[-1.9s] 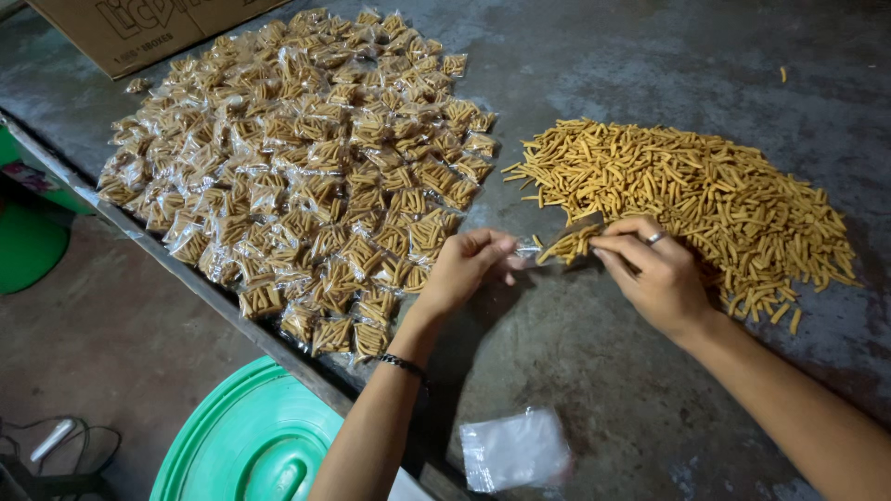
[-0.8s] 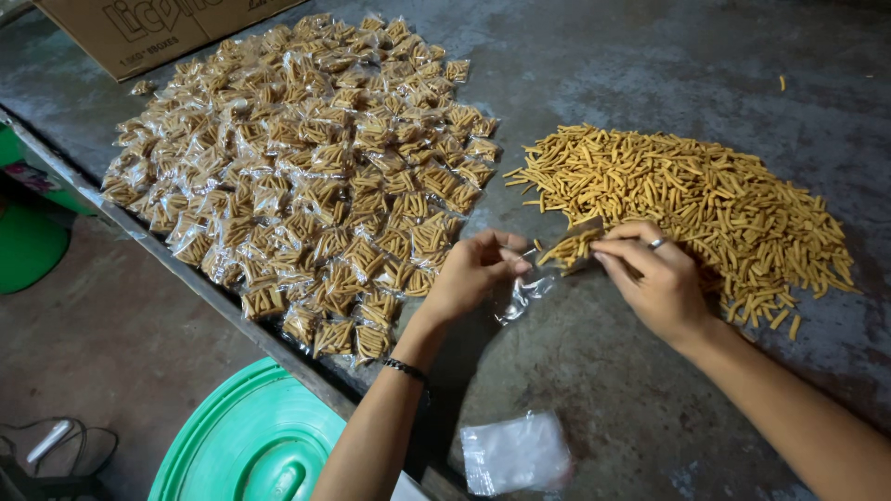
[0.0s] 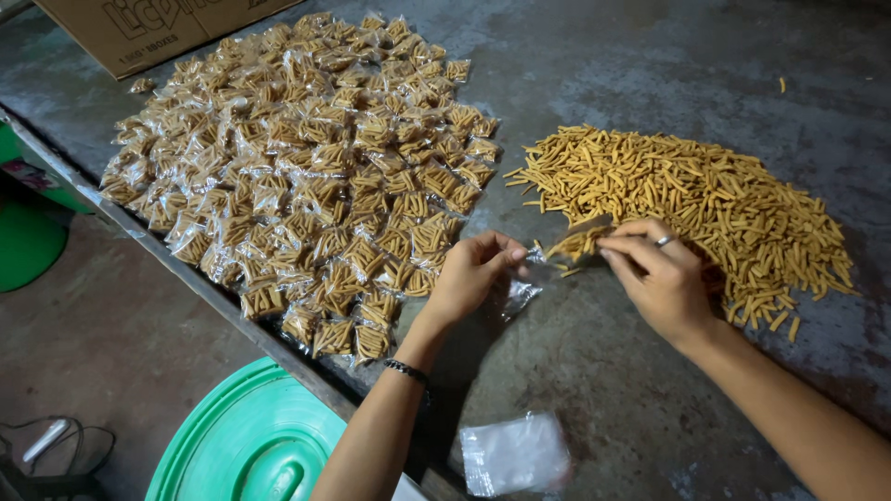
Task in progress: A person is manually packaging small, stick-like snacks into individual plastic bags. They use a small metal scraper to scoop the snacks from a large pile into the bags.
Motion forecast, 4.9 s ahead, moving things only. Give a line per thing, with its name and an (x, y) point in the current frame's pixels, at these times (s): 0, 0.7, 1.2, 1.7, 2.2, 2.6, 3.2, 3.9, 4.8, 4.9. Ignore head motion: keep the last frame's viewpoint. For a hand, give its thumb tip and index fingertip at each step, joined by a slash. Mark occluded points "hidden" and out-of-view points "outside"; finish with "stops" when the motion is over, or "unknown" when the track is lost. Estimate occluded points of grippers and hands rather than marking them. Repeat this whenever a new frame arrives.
small metal scraper: (585, 235) (557, 270) (563, 265) (591, 245) (590, 262) (551, 313) (590, 220) (574, 236) (583, 241) (584, 238)
small clear plastic bag: (522, 284) (536, 297) (553, 285) (548, 281) (527, 259) (514, 247) (515, 269) (525, 290) (544, 284) (548, 292)
left hand: (525, 255)/(525, 256) (540, 276)/(539, 267) (561, 317)/(563, 296) (559, 315)/(567, 283) (542, 277)/(544, 262) (525, 252)/(529, 238) (525, 282)/(525, 269) (535, 300)/(535, 286) (548, 299)/(548, 287) (550, 309)/(552, 297)
right hand: (604, 245)/(600, 243) (569, 276)/(564, 266) (591, 264)/(573, 272) (608, 248)/(610, 233) (611, 270)/(617, 241) (568, 316)/(563, 309) (611, 235)/(607, 231) (604, 245)/(591, 244) (598, 251)/(585, 238) (566, 273)/(555, 254)

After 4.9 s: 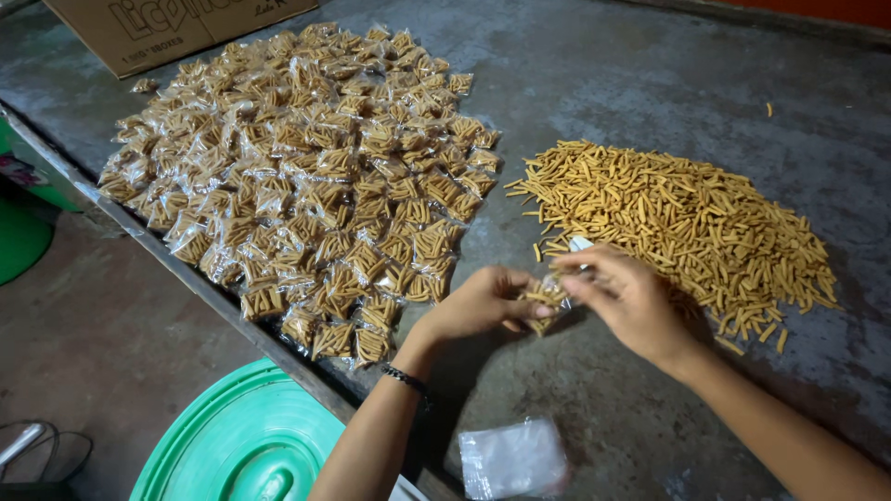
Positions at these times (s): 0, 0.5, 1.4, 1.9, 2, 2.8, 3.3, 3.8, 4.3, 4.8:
small metal scraper: (583, 248) (604, 266) (587, 249) (590, 248) (589, 247) (599, 260) (588, 251) (589, 251) (590, 251) (595, 257)
small clear plastic bag: (547, 299) (545, 301) (548, 299) (558, 286) (557, 290) (558, 318) (560, 309) (558, 306) (552, 290) (564, 284)
left hand: (549, 316)/(551, 305) (549, 312)/(555, 293) (565, 316)/(566, 305) (563, 308)/(567, 280) (563, 303)/(567, 289) (559, 330)/(570, 313) (561, 324)/(568, 306) (556, 297)/(558, 290) (562, 304)/(564, 267) (555, 276)/(551, 269)
right hand: (566, 281)/(555, 263) (572, 282)/(571, 254) (562, 288)/(558, 284) (586, 270)/(574, 274) (582, 272)/(570, 271) (573, 304)/(568, 295) (571, 281)/(559, 287) (568, 284)/(566, 295) (570, 285)/(567, 288) (578, 276)/(574, 278)

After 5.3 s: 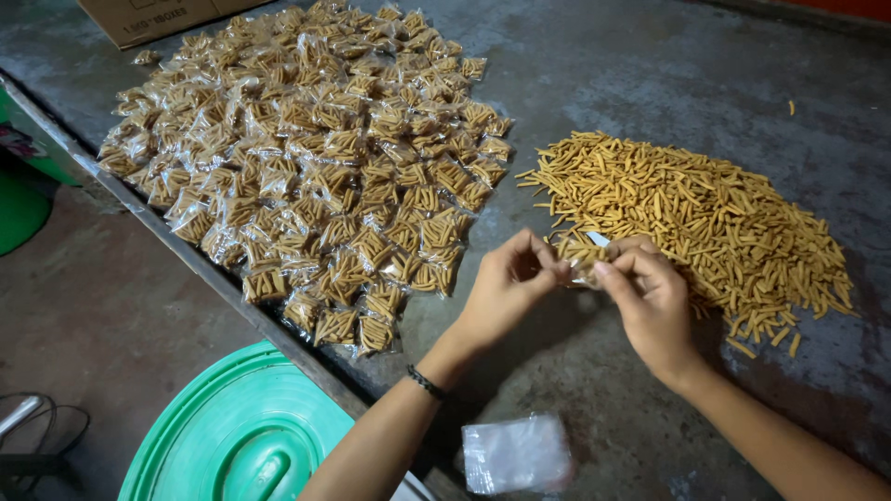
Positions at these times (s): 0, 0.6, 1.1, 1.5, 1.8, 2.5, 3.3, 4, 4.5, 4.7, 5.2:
small metal scraper: (601, 241) (612, 259) (618, 256) (618, 251) (654, 238) (611, 273) (607, 247) (590, 248) (591, 250) (586, 254) (597, 252)
small clear plastic bag: (582, 262) (495, 208) (278, 167) hidden hidden hidden hidden hidden hidden hidden hidden
small clear plastic bag: hidden hidden hidden hidden hidden hidden (508, 438) (517, 255) (524, 268) (524, 266) (531, 271)
left hand: (566, 270)/(555, 269) (487, 211)/(500, 207) (291, 150)/(277, 185) (197, 244)/(209, 261) (390, 462)/(366, 434) outside/(491, 473) (504, 423)/(499, 424) (515, 252)/(510, 252) (527, 263)/(523, 263) (524, 254)/(529, 262) (533, 258)/(533, 263)
right hand: (596, 266)/(600, 284) (577, 287)/(575, 316) (561, 305)/(567, 322) (559, 282)/(564, 306) (583, 259)/(584, 280) (625, 301)/(633, 287) (622, 248)/(617, 260) (605, 244)/(603, 241) (608, 240)/(606, 236) (602, 243)/(602, 239) (612, 237)/(611, 232)

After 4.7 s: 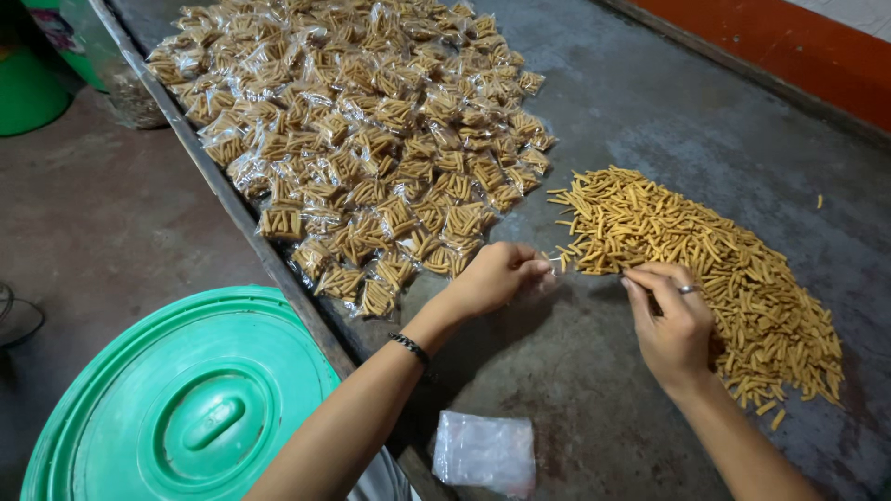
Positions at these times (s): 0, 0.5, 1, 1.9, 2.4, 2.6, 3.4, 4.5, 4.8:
small metal scraper: (610, 281) (619, 283) (591, 289) (592, 277) (617, 271) (644, 245) (624, 260) stops
small clear plastic bag: (543, 278) (550, 284) (552, 301) (576, 293) (571, 301) (568, 301) (568, 321) (564, 310) (570, 305)
left hand: (547, 267)/(548, 277) (556, 273)/(553, 278) (567, 292)/(566, 280) (582, 317)/(604, 281) (579, 334)/(574, 317) (581, 323)/(591, 310) (579, 338)/(581, 305) (577, 324)/(572, 319) (578, 318)/(582, 312)
right hand: (627, 275)/(628, 271) (637, 272)/(637, 267) (603, 288)/(600, 284) (599, 300)/(615, 287) (634, 285)/(663, 274) (666, 265)/(691, 255) (595, 304)/(586, 285) (632, 284)/(625, 282) (598, 302)/(596, 289)

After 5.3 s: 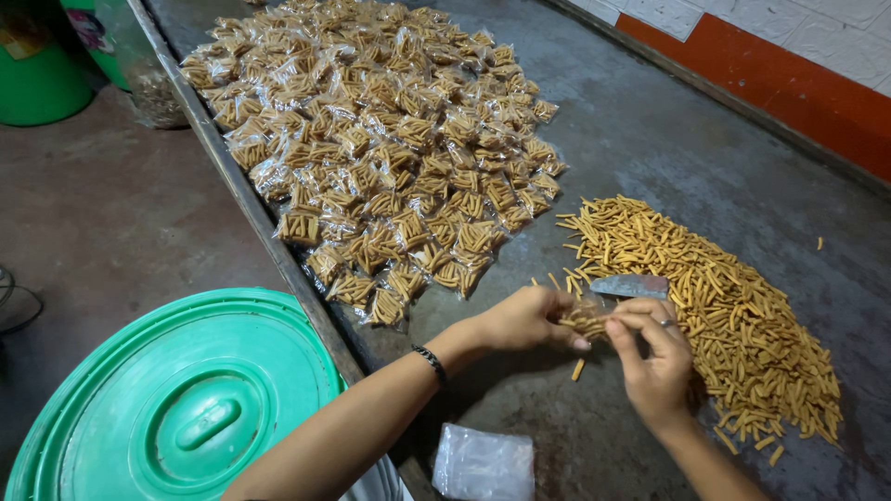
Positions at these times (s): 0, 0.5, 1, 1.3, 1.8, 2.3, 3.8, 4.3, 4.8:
small metal scraper: (629, 287) (629, 287) (629, 287) (629, 287) (629, 287) (629, 287) (614, 328) (619, 319) (624, 309)
small clear plastic bag: (583, 324) (586, 329) (592, 322) (606, 293) (603, 311) (526, 229) hidden hidden hidden
small clear plastic bag: hidden hidden hidden hidden hidden hidden (546, 284) (595, 235) (589, 273)
left hand: (585, 351)/(584, 334) (589, 358)/(577, 347) (594, 310)/(589, 307) (591, 303)/(587, 301) (572, 309)/(605, 306) (511, 212)/(528, 224) (544, 276)/(534, 291) (600, 217)/(594, 213) (594, 257)/(587, 262)
right hand: (613, 320)/(609, 323) (610, 321)/(603, 325) (607, 321)/(604, 320) (615, 314)/(623, 315) (626, 317)/(638, 334) (618, 311)/(611, 327) (599, 351)/(617, 316) (608, 361)/(602, 355) (633, 326)/(633, 315)

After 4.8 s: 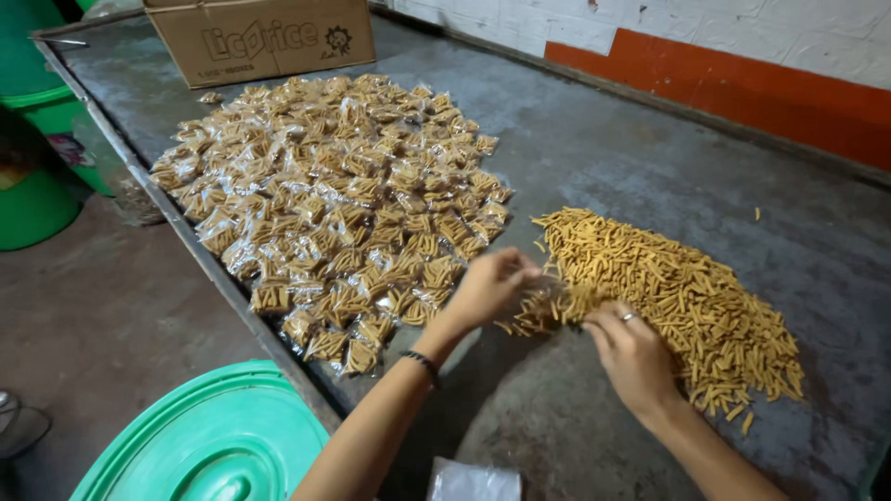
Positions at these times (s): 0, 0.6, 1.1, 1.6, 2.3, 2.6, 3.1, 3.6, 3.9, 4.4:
small metal scraper: (571, 315) (563, 307) (562, 306) (583, 295) (576, 304) (598, 296) (585, 304) stops
small clear plastic bag: (537, 287) (517, 299) (539, 302) (524, 293) (550, 331) (548, 332) (551, 342) (550, 346) (551, 343) (554, 339)
left hand: (538, 272)/(534, 277) (514, 281)/(513, 286) (535, 289)/(540, 297) (517, 288)/(517, 284) (551, 351)/(557, 318) (551, 342)/(554, 336) (559, 361)/(565, 353) (555, 368)/(558, 354) (552, 361)/(557, 350) (562, 345)/(566, 339)
right hand: (588, 327)/(586, 318) (581, 331)/(579, 322) (571, 337)/(568, 330) (606, 307)/(608, 305) (592, 318)/(579, 309) (623, 302)/(615, 289) (571, 329)/(562, 320) (567, 327)/(558, 318) (570, 325)/(562, 318) (567, 324)/(564, 311)

